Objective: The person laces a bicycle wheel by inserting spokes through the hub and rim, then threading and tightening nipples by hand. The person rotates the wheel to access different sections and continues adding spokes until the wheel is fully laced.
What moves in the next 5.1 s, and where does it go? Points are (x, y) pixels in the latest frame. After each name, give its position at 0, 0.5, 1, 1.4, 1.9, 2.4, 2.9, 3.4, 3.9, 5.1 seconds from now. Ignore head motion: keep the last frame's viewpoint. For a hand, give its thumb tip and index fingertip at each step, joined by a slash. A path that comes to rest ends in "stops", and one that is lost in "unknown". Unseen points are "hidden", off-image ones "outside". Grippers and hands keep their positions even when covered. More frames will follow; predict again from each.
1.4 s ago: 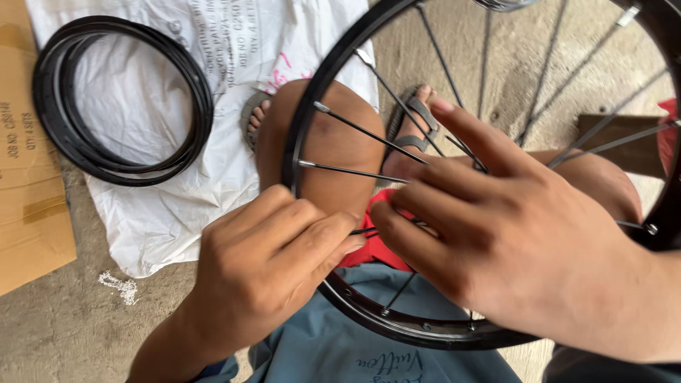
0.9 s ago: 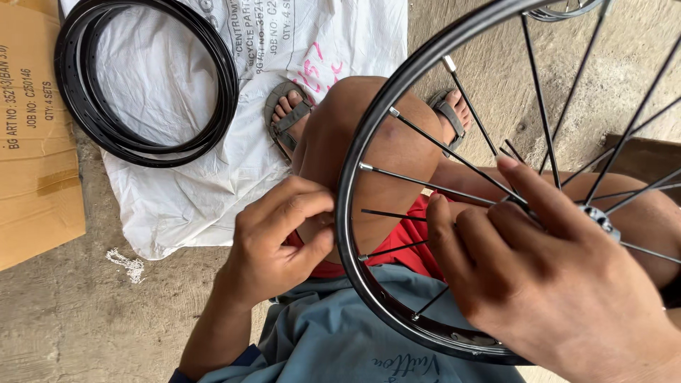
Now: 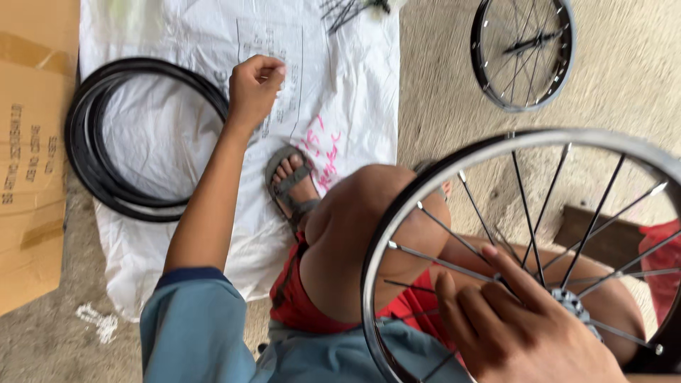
black spoked bicycle wheel: (543, 293) (552, 305) (538, 286) (499, 267) (448, 263) (481, 275) (474, 273) (478, 274) (485, 274) (475, 263)
small bunch of silver spoke nipples: hidden hidden outside (284, 4) hidden hidden hidden hidden hidden hidden
left hand: (291, 61)/(290, 59) outside outside outside (481, 95)/(486, 95) (612, 193)/(621, 185) (586, 182)/(595, 177) (595, 180)/(606, 177) (628, 199)/(634, 189) (634, 155)/(643, 129)
right hand: (480, 328)/(454, 272) (489, 316)/(472, 300) (483, 314)/(455, 294) (434, 310)/(423, 268) (370, 336)/(394, 319) (369, 329)/(385, 317) (367, 329)/(381, 314) (373, 328)/(390, 312) (380, 327)/(404, 309) (382, 334)/(399, 288)

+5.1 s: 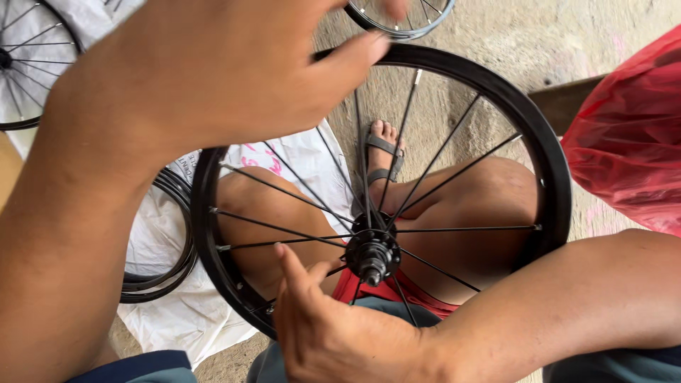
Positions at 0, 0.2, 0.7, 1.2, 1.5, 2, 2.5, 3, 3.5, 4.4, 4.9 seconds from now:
small bunch of silver spoke nipples: hidden hidden hidden hidden hidden hidden hidden (256, 268) (255, 272) (249, 286) hidden
left hand: (377, 47)/(375, 15) (332, 84)/(339, 44) (342, 72)/(348, 35) (344, 75)/(344, 50) (343, 75)/(345, 50) (330, 73)/(336, 54) unknown
right hand: (312, 321)/(307, 273) (319, 314)/(316, 268) (325, 315)/(320, 266) (321, 325)/(315, 269) (321, 328)/(309, 274) (327, 327)/(316, 276) (330, 291)/(305, 265) (337, 274)/(317, 248) (335, 281)/(301, 253) (340, 284)/(306, 254) (331, 274)/(310, 251)

